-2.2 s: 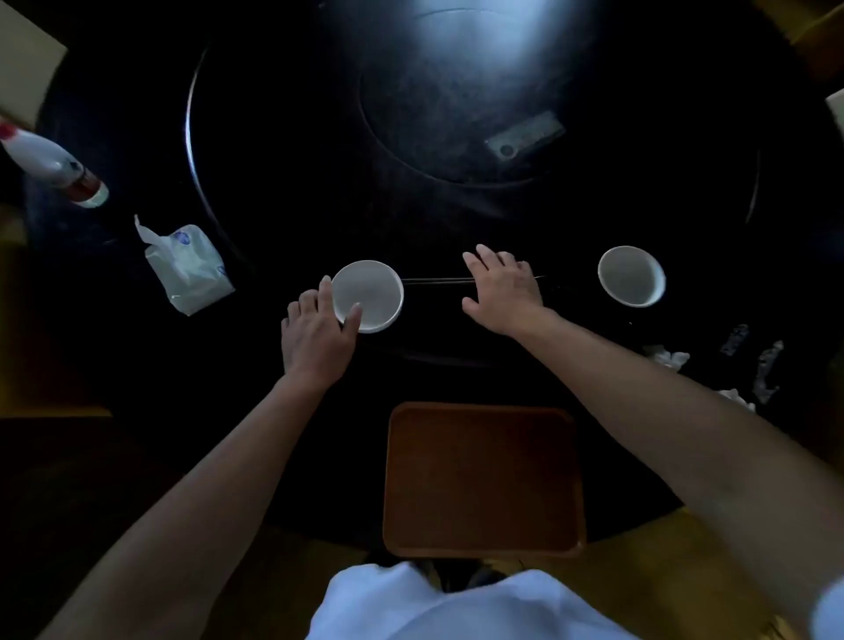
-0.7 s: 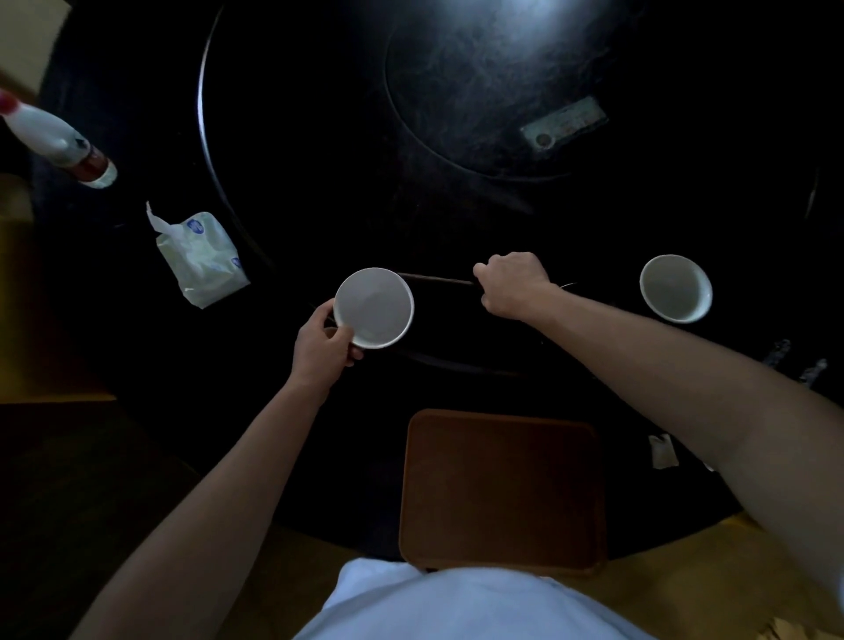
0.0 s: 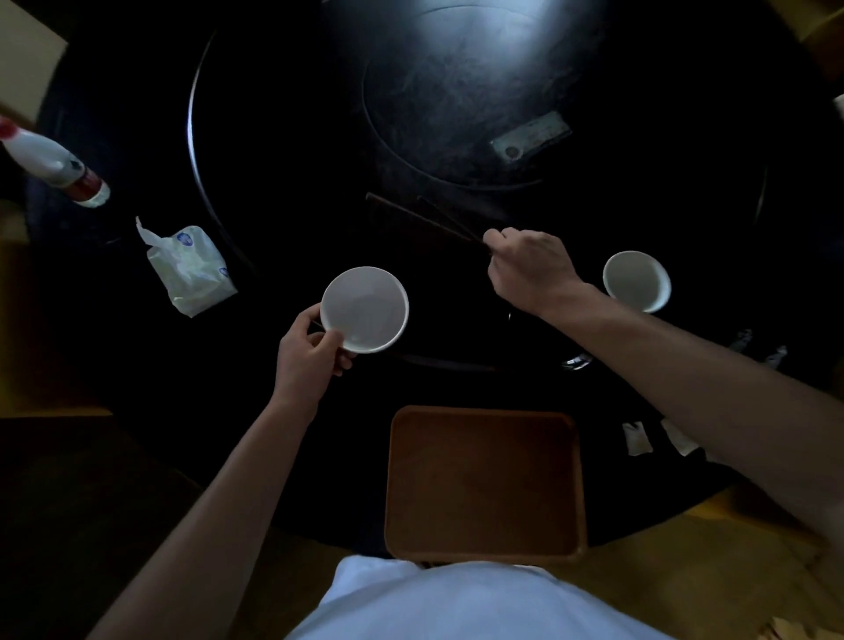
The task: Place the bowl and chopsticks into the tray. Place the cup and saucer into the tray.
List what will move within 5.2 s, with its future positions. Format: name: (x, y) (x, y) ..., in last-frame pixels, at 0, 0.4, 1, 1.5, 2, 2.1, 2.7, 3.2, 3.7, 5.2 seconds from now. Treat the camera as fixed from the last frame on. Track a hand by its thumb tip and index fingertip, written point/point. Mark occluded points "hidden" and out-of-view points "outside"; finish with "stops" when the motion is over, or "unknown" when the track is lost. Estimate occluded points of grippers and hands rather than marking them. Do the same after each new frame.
white bowl: (364, 310) (394, 388) (409, 475) (413, 469) (418, 466) (417, 465) (417, 454) (417, 452) (419, 451) (434, 465)
pair of dark chopsticks: (455, 227) (493, 345) (503, 425) (484, 425) (483, 425) (481, 425) (489, 424) (487, 423) (491, 427) (494, 432)
left hand: (337, 335)/(334, 309) (365, 414)/(358, 384) (385, 498)/(367, 467) (392, 491)/(376, 461) (401, 488)/(383, 457) (401, 489)/(383, 457) (403, 480)/(383, 450) (404, 477)/(382, 449) (400, 476)/(372, 448) (519, 325)/(508, 307)
right hand: (506, 257)/(501, 254) (526, 362)/(537, 362) (534, 441)/(531, 435) (518, 433)/(507, 426) (508, 435)/(504, 422) (503, 434)/(498, 421) (516, 425)/(514, 417) (513, 430)/(509, 423) (517, 435)/(514, 424) (644, 315)/(637, 322)

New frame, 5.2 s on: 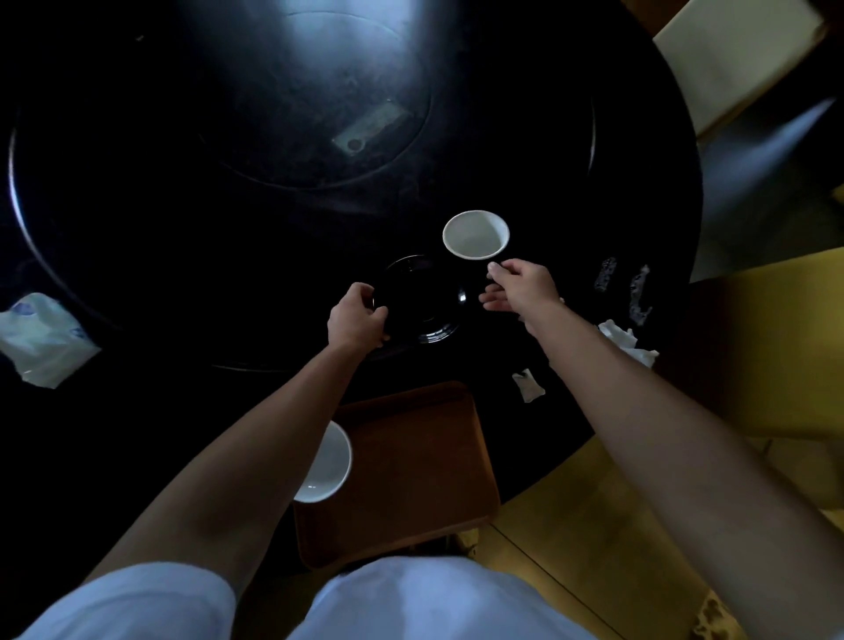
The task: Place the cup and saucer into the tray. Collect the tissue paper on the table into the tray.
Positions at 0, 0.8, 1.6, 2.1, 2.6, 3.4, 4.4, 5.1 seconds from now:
cup with white interior: (476, 236) (531, 296) (480, 425) (461, 435) (443, 444) (447, 448) (465, 447) (465, 447)
black saucer: (419, 300) (428, 414) (438, 465) (435, 462) (430, 461) (436, 453) (437, 438) (437, 438)
large crumpled white tissue: (626, 344) (626, 344) (626, 344) (626, 344) (626, 344) (626, 344) (626, 344) (602, 350)
left hand: (383, 308)/(372, 293) (390, 443)/(376, 429) (405, 492)/(394, 478) (403, 483)/(391, 470) (399, 475)/(396, 470) (402, 474)/(397, 469) (457, 419)/(446, 396) (564, 338)/(577, 300)
right hand: (492, 267)/(490, 276) (558, 356)/(545, 363) (510, 476)/(507, 482) (482, 481)/(482, 484) (464, 483)/(470, 489) (468, 489)/(472, 500) (612, 432)/(602, 425) (616, 375)/(605, 341)

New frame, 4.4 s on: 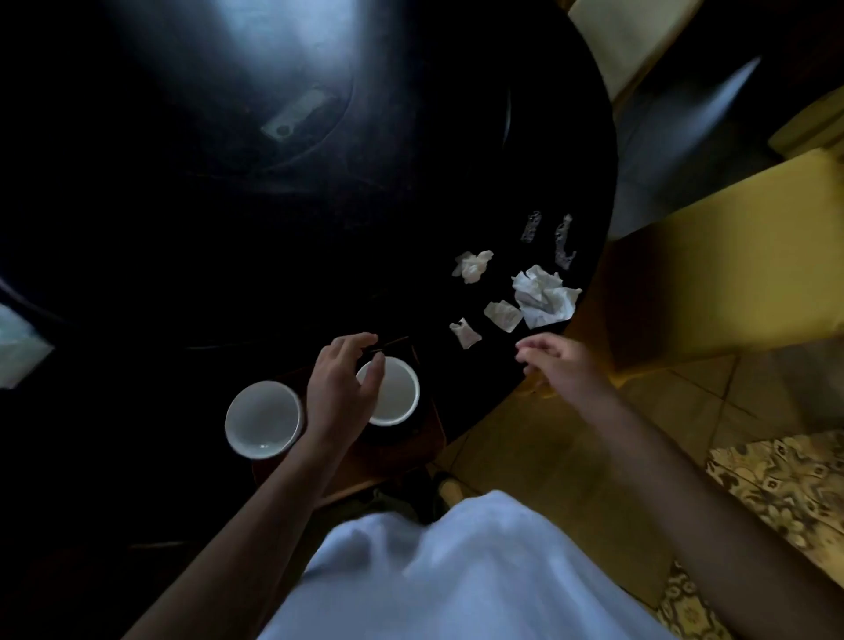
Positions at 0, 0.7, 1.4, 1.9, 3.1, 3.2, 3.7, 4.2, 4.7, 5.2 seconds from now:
large crumpled white tissue: (543, 297) (541, 284) (543, 283) (549, 284) (512, 311) (514, 313) (528, 309) (449, 350) (333, 475) (315, 477)
small crumpled tissue wad: (472, 265) (472, 265) (472, 265) (454, 310) (466, 338) (465, 338) (451, 334) (354, 408) (273, 487) (289, 480)
narrow tissue scrap: (464, 333) (464, 333) (464, 333) (464, 333) (462, 326) (462, 325) (456, 318) (360, 390) (278, 469) (292, 465)
square tissue scrap: (502, 315) (502, 315) (502, 315) (502, 315) (494, 319) (496, 322) (504, 312) (425, 350) (334, 460) (327, 468)
left hand: (378, 355)/(371, 339) (491, 284)/(499, 248) (475, 281)/(482, 253) (478, 307)/(455, 289) (487, 339)/(458, 323) (487, 340)/(460, 324) (478, 328)/(454, 315) (385, 407)/(347, 389) (285, 494)/(254, 472) (292, 487)/(265, 466)
right hand: (524, 353)/(517, 349) (541, 312)/(529, 284) (544, 305)/(540, 295) (541, 294)/(546, 282) (505, 317)/(506, 299) (505, 318)/(507, 305) (515, 308)/(522, 302) (430, 352)/(436, 338) (333, 469)/(336, 452) (327, 478)/(331, 456)

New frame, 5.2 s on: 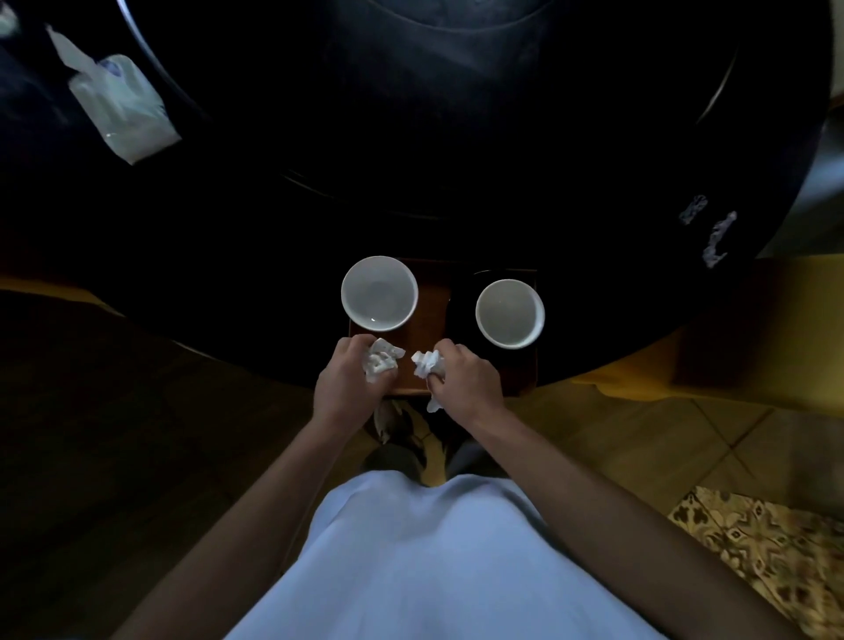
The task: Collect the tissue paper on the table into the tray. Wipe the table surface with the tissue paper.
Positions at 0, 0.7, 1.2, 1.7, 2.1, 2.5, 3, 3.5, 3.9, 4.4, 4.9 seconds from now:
large crumpled white tissue: (430, 368) (513, 356) (748, 311) (770, 301) (752, 290) (761, 267) (772, 216) (745, 190) (718, 255) (722, 234) (700, 268)
small crumpled tissue wad: (380, 360) (376, 370) (374, 376) stops
left hand: (395, 368)/(371, 339) (443, 343)/(433, 330) (626, 311)/(614, 271) (610, 296)/(590, 259) (612, 294)/(589, 259) (658, 276)/(644, 240) (658, 307)/(653, 269) (653, 307)/(648, 269) stops
right hand: (429, 373)/(438, 355) (505, 357)/(529, 342) (747, 313)/(769, 296) (773, 302)/(785, 282) (748, 292)/(771, 280) (767, 271)/(776, 250) (786, 218)/(782, 210) (755, 192)/(753, 190) (729, 256)/(728, 253) (732, 240)/(729, 236) (714, 271)/(708, 270)

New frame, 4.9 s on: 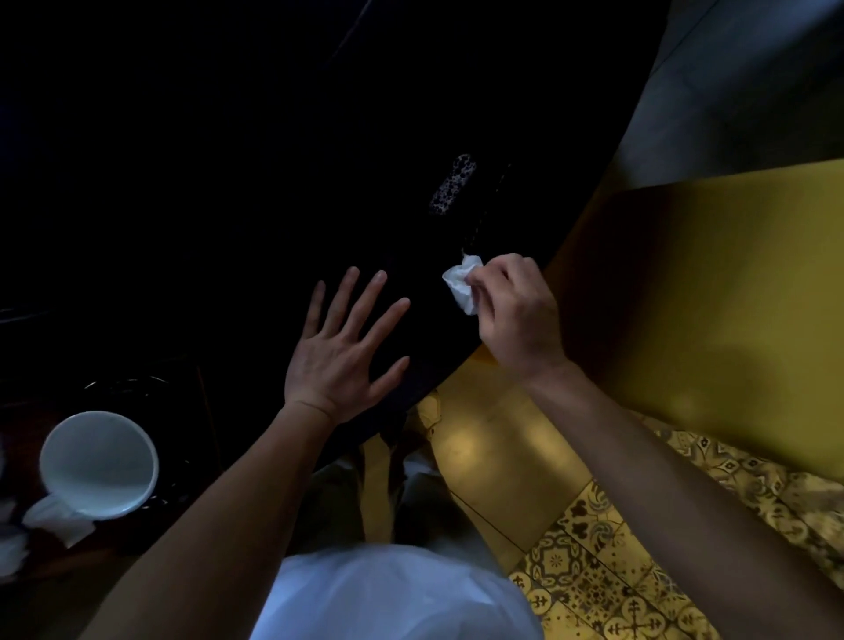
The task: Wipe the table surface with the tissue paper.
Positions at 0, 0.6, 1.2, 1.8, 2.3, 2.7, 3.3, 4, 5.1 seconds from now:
large crumpled white tissue: (464, 282) (499, 187) (537, 126) (501, 258) (482, 250) (444, 341) (499, 173) (517, 170) (457, 178)
left hand: (402, 356)/(398, 294) (403, 357)/(397, 294) (401, 357)/(395, 295) (400, 358)/(393, 295) (375, 349)/(347, 291) stops
right hand: (482, 286)/(478, 282) (517, 209)/(509, 197) (558, 134)/(549, 119) (521, 261)/(510, 247) (496, 249)/(494, 241) (460, 344)/(454, 335) (514, 183)/(510, 167) (536, 174)/(532, 162) (483, 190)/(473, 181)

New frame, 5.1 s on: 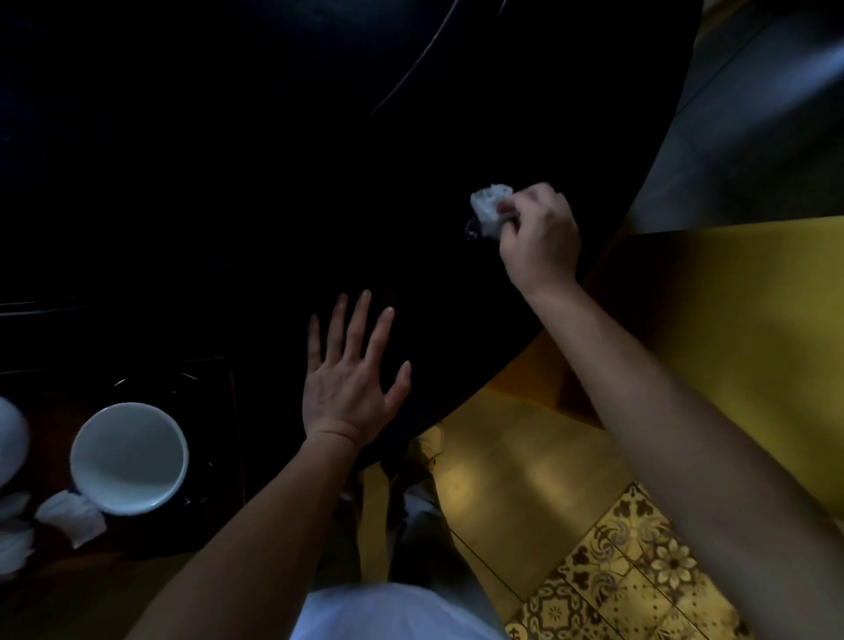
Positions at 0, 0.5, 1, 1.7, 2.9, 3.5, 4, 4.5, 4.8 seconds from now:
large crumpled white tissue: (492, 209) (488, 174) (464, 306) (455, 310) (436, 297) (423, 293) (486, 302) (419, 344) (385, 322)
left hand: (403, 363)/(379, 306) (401, 362)/(378, 306) (383, 378)/(359, 324) (376, 295)/(368, 239) (362, 197)/(370, 131) (326, 222)/(337, 162) (331, 225)/(338, 160) (291, 223)/(300, 163) (217, 234)/(222, 178)
right hand: (516, 221)/(506, 212) (511, 177)/(501, 165) (469, 317)/(468, 310) (467, 314)/(466, 301) (448, 304)/(446, 296) (429, 303)/(432, 291) (499, 306)/(501, 295) (433, 343)/(431, 334) (398, 310)/(399, 304)

